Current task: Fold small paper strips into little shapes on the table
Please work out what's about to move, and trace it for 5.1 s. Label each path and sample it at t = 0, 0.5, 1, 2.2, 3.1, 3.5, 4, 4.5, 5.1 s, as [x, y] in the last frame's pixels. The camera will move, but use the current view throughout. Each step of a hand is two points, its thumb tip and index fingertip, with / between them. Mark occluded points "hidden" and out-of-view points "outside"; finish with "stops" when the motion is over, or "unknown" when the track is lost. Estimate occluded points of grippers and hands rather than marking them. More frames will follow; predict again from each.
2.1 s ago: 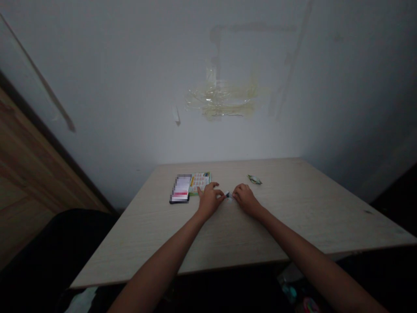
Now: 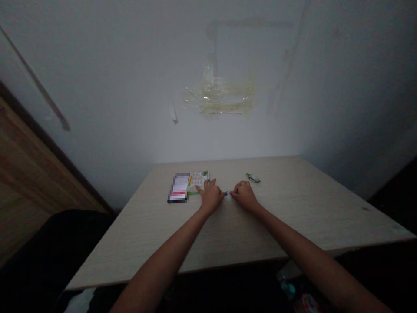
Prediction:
left hand: [224, 193]/[221, 196] [224, 193]/[221, 191] [225, 195]/[226, 192] [227, 196]/[225, 196] [229, 198]/[231, 197] [229, 198]/[230, 197] [226, 195]/[225, 196] [225, 194]/[226, 191] [224, 200]/[229, 198]

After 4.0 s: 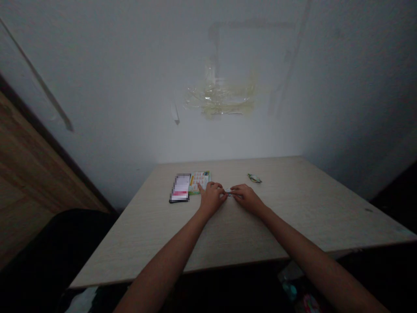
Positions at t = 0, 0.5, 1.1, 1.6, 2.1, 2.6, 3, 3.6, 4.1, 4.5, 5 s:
left hand: [228, 195]/[227, 196] [226, 194]/[227, 191] [225, 200]/[230, 199] [222, 198]/[229, 194] [223, 195]/[227, 193] [222, 202]/[230, 195] [221, 201]/[228, 197] [225, 199]/[228, 195] [226, 200]/[230, 195] [225, 201]/[229, 197] [221, 201]/[224, 198]

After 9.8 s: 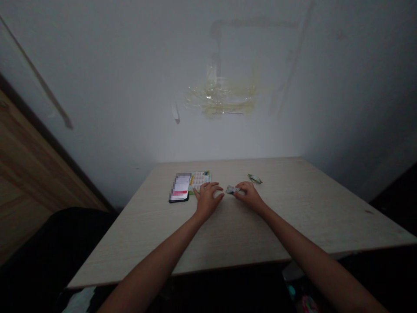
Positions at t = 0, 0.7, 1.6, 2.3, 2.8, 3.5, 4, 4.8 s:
left hand: [222, 194]/[223, 191] [223, 196]/[225, 195] [224, 197]/[224, 197] [224, 195]/[222, 196] [224, 195]/[222, 196] [224, 194]/[221, 195] [224, 195]/[228, 193] [229, 200]/[229, 199]

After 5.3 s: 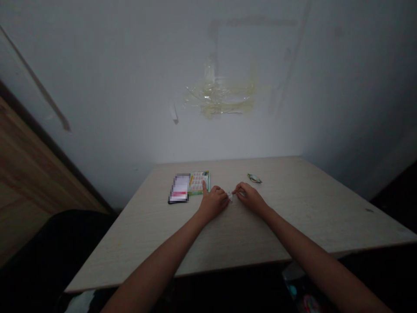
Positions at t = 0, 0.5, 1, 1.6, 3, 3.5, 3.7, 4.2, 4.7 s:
right hand: [238, 193]/[236, 192] [238, 196]/[234, 195] [238, 194]/[236, 194] [237, 192]/[235, 192] [237, 198]/[233, 197] [237, 201]/[233, 201] [237, 201]/[233, 202] [237, 196]/[234, 196] [239, 193]/[237, 192]

